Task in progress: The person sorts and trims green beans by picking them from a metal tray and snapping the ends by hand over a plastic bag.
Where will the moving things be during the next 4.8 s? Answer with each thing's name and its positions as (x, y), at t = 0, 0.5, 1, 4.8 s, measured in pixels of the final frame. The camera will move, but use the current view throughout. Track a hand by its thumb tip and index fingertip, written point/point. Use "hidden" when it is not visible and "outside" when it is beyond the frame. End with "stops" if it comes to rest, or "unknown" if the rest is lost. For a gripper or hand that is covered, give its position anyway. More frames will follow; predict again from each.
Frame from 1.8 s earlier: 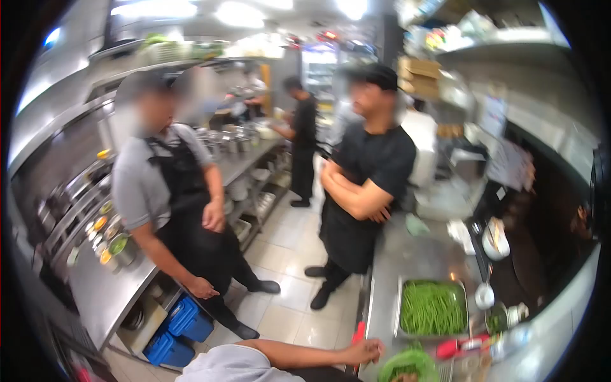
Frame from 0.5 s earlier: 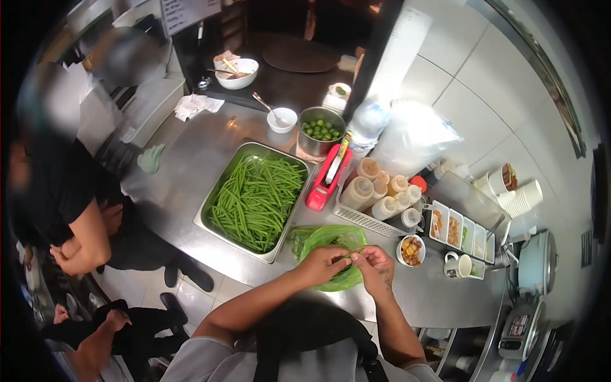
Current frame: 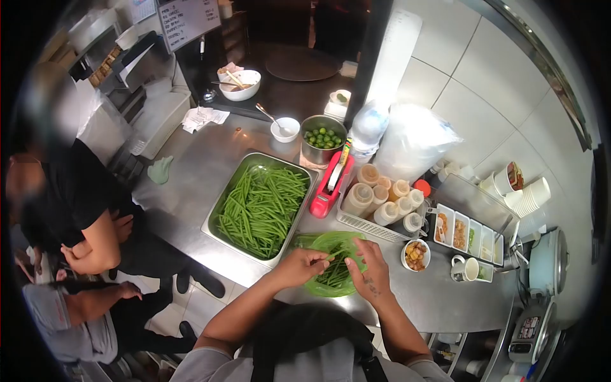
green bean: (331, 257) (312, 265) (301, 261) hidden
left hand: (325, 263)/(331, 258) (308, 273)/(312, 269) (285, 251)/(295, 250) unknown
right hand: (349, 260)/(357, 241) (321, 261)/(320, 260) (320, 254)/(315, 255) unknown

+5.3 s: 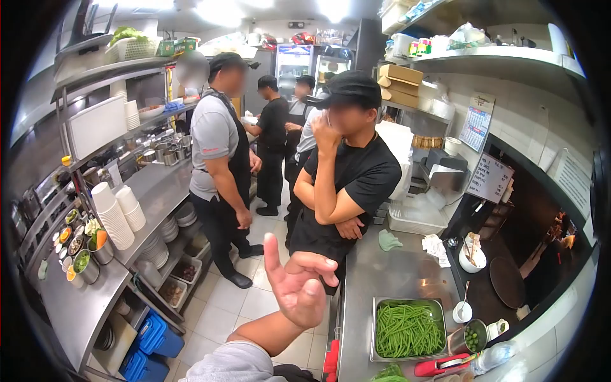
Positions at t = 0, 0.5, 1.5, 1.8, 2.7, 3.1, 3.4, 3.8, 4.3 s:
green bean: hidden hidden hidden outside (429, 368) outside outside (413, 358) (407, 324)

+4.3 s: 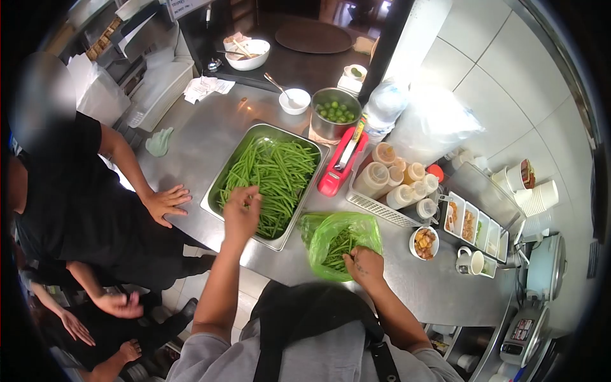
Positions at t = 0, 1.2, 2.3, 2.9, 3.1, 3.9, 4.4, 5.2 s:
green bean: hidden (341, 245) (342, 262) (351, 255) (316, 228) hidden hidden hidden
left hand: (260, 198)/(258, 191) (334, 232)/(341, 234) (334, 267)/(331, 266) (342, 263)/(343, 260) (316, 237)/(316, 232) (332, 255)/(336, 244) (322, 244)/(320, 217) (340, 250)/(347, 239)
right hand: (346, 257)/(355, 257) (351, 255)/(348, 255) (350, 263)/(349, 260) (356, 252)/(358, 253) (357, 246)/(356, 250) (345, 259)/(346, 249) (344, 245)/(340, 229) (350, 250)/(351, 244)

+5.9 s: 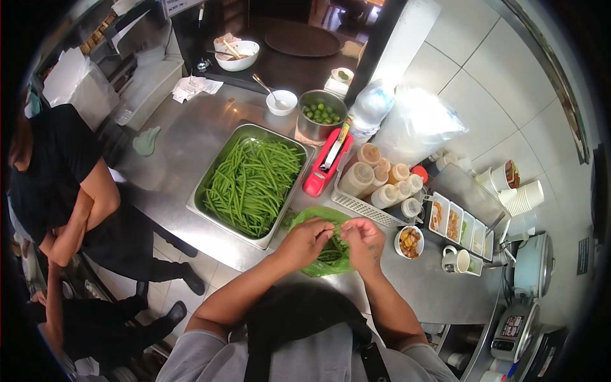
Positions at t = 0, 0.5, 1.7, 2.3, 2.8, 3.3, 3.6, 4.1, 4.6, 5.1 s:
green bean: (335, 228) (320, 224) (318, 235) (240, 176) hidden hidden hidden hidden hidden hidden
green bean: hidden hidden hidden hidden hidden (328, 242) (334, 248) (326, 252) (314, 228) (302, 211)
left hand: (330, 234)/(332, 229) (310, 210)/(318, 210) (315, 236)/(316, 232) (246, 180)/(243, 169) (318, 244)/(323, 231) (324, 241)/(327, 232) (331, 247)/(337, 241) (314, 250)/(315, 244) (310, 226)/(313, 229) (304, 211)/(307, 208)
right hand: (349, 225)/(348, 224) (332, 246)/(331, 242) (323, 239)/(324, 238) (331, 244)/(331, 236) (330, 246)/(330, 238) (331, 246)/(332, 242) (339, 239)/(338, 240) (337, 264)/(336, 262) (347, 229)/(337, 229) (329, 239)/(324, 235)

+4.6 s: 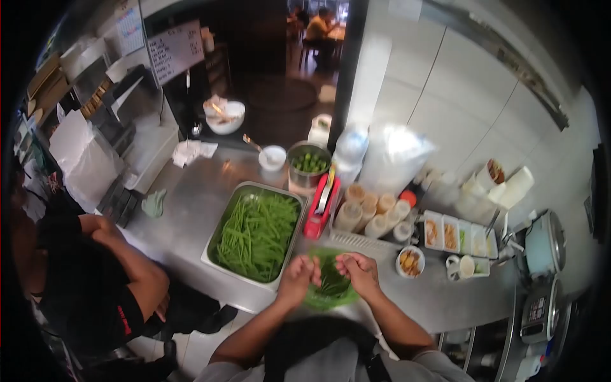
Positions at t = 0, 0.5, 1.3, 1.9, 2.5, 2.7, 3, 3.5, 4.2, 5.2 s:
green bean: (315, 265) (301, 251) (136, 318) (126, 310) (291, 258) (308, 274) (284, 274) (268, 276) hidden hidden
left hand: (311, 263)/(314, 266) (303, 251)/(305, 249) outside outside (264, 245)/(269, 266) (280, 248)/(285, 268) (280, 260)/(290, 276) (269, 261)/(280, 267) (310, 271)/(314, 265) (333, 273)/(338, 274)
right hand: (344, 261)/(336, 262) (330, 272)/(325, 269) unknown

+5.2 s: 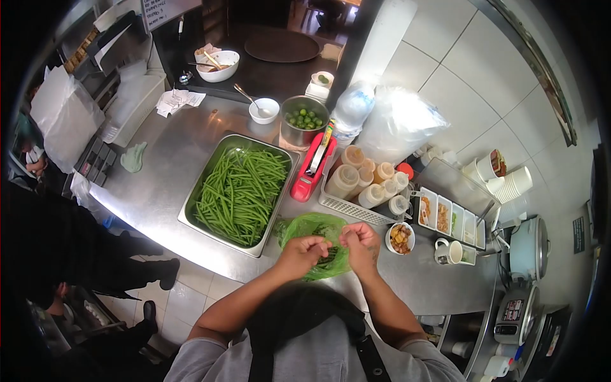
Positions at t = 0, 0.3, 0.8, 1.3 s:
green bean: (333, 244) (310, 239) (294, 234) hidden
left hand: (323, 244)/(328, 245) (302, 226)/(309, 228) (292, 228)/(296, 223) (290, 236)/(292, 221)
right hand: (343, 231)/(340, 232) (320, 252)/(322, 243) (333, 229)/(332, 229) (324, 256)/(324, 250)

